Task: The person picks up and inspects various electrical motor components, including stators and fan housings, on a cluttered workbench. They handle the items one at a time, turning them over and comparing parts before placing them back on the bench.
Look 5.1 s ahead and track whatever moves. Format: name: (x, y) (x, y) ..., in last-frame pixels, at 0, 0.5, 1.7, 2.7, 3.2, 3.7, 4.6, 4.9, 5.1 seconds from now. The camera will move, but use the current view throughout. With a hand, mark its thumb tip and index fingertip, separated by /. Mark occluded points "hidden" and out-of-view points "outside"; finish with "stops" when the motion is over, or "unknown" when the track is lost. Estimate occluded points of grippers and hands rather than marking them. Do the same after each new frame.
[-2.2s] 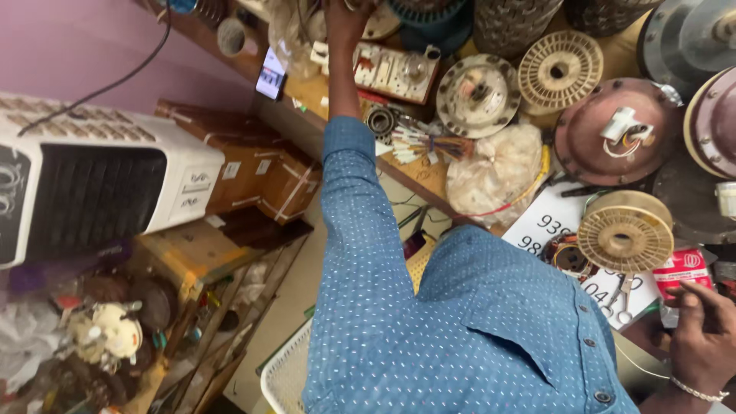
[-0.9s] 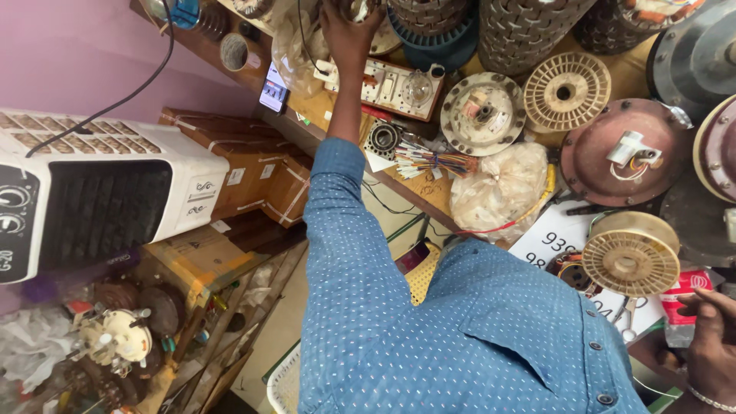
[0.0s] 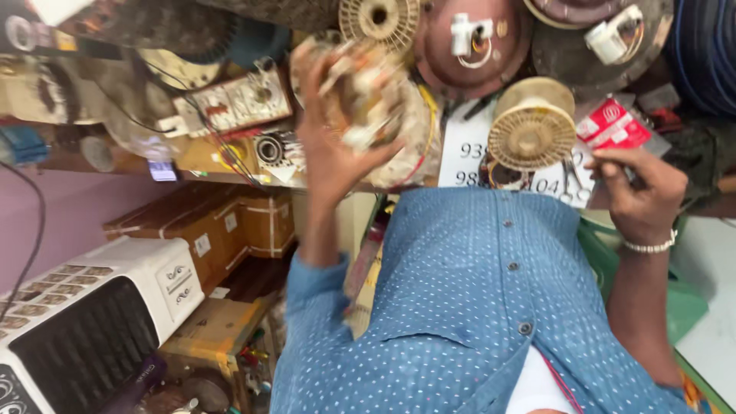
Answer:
wound stator with white ties: (360, 92) outside outside hidden hidden hidden hidden hidden hidden
wound stator with orange coils: (506, 175) (506, 175) (506, 175) (506, 175) (506, 175) (506, 175) (518, 156) (537, 164) (588, 191)
left hand: (396, 137)/(310, 61) outside outside unknown
right hand: (606, 157)/(599, 155) (686, 176)/(681, 175) (658, 170)/(656, 162) (642, 172)/(638, 165) (683, 209)/(680, 204) (539, 179)/(544, 164) (492, 173)/(521, 136) (513, 179)/(545, 146) (559, 201)/(609, 162)

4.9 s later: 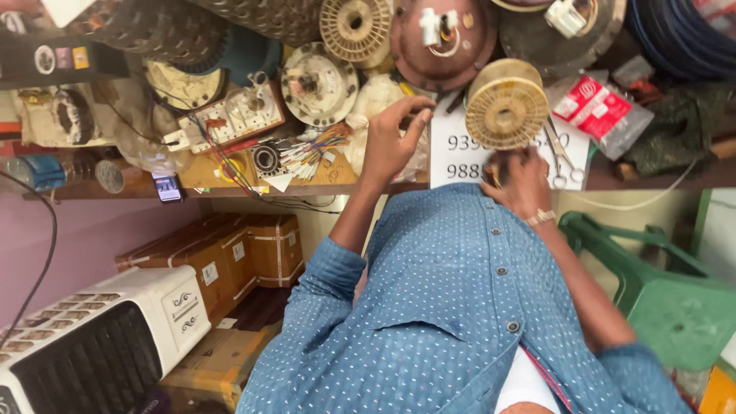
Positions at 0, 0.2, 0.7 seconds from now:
wound stator with orange coils: (506, 170) (537, 187) (434, 53)
left hand: (427, 115)/(428, 105) (421, 121)/(427, 112) (490, 126)/(476, 72)
right hand: (484, 186)/(509, 152) (521, 200)/(561, 157) (515, 89)/(514, 16)

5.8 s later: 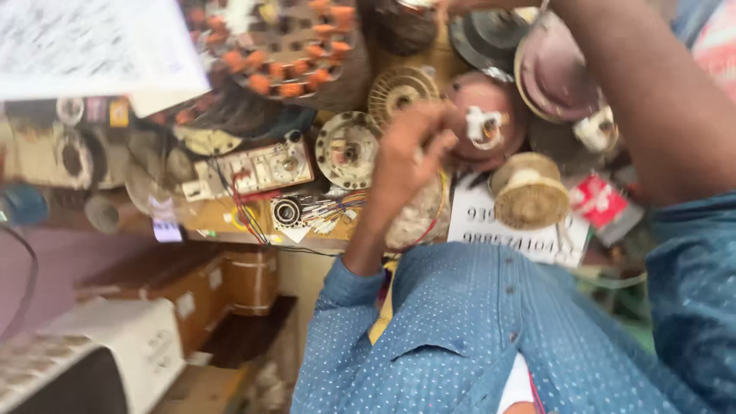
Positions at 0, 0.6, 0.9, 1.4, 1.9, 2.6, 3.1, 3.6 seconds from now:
left hand: (447, 134)/(442, 106) outside outside outside outside (401, 4)/outside outside outside
right hand: (457, 63)/(443, 25) (588, 204)/(590, 189) (587, 203)/(590, 194) (608, 205)/(613, 197) (594, 208)/(600, 197) (584, 212)/(590, 201) (582, 215)/(587, 202) (585, 217)/(587, 209)

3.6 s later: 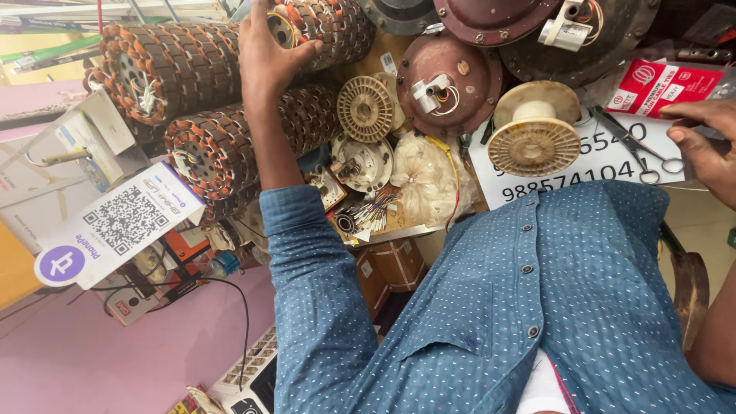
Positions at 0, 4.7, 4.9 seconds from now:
left hand: (313, 48)/outside (334, 73)/(340, 66) (367, 136)/(365, 131)
right hand: (666, 129)/(672, 113) (641, 121)/(631, 108) (650, 120)/(640, 108)

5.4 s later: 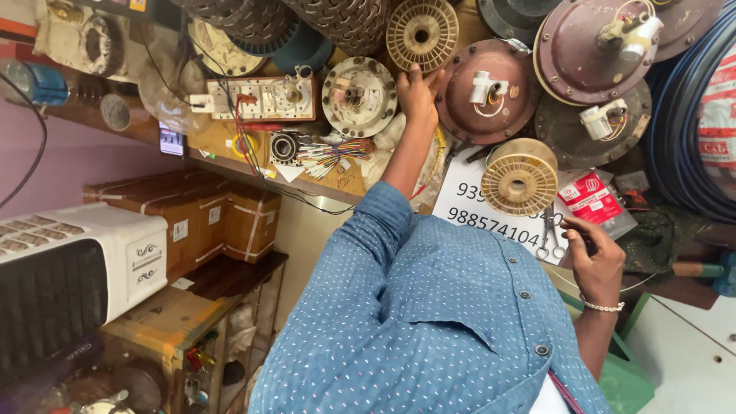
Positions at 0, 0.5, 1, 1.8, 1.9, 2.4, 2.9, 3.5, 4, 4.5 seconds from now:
beige ribbed plastic spool: (520, 181) (516, 184) (535, 166) (426, 30) (425, 29) (425, 12) outside stops
left hand: (415, 64)/(419, 63) (419, 93)/(424, 92) (476, 187)/(479, 176) (362, 201)/(365, 191) (366, 201)/(369, 191) (428, 127)/(435, 110) outside outside outside outside
right hand: (571, 231)/(569, 216) (552, 204)/(542, 199) (561, 172)/(584, 164) (439, 52)/(449, 41) (436, 52)/(449, 40) (439, 55)/(450, 41) (471, 137)/(462, 132) (477, 148)/(469, 144) (475, 148)/(466, 143) (513, 173)/(505, 165)

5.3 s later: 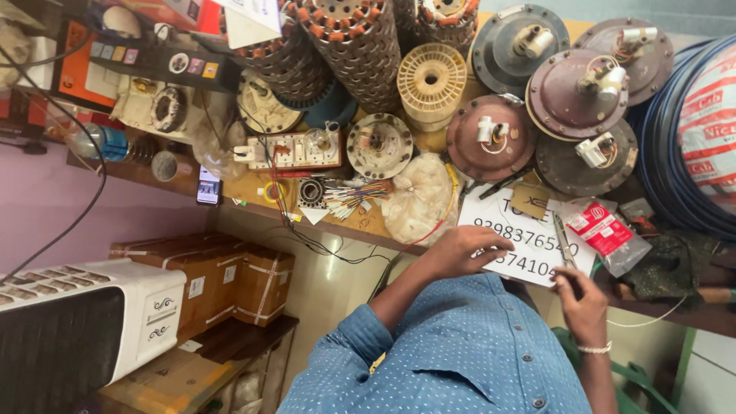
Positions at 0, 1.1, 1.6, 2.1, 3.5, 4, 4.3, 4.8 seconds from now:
red and clear plastic packet: (605, 233) (605, 233) (605, 233) (605, 233) (605, 233) (618, 228) (626, 225) hidden
left hand: (502, 259)/(509, 251) (572, 345)/(580, 336) (525, 388)/(528, 375) (515, 399)/(517, 387) (534, 132)/(530, 138) (534, 206)/(536, 204) (546, 213)/(544, 211) (512, 241)/(513, 230)
right hand: (561, 280)/(558, 271) (559, 347)/(554, 339) (555, 348)/(546, 343) (543, 333)/(535, 327) (616, 297)/(612, 290) unknown

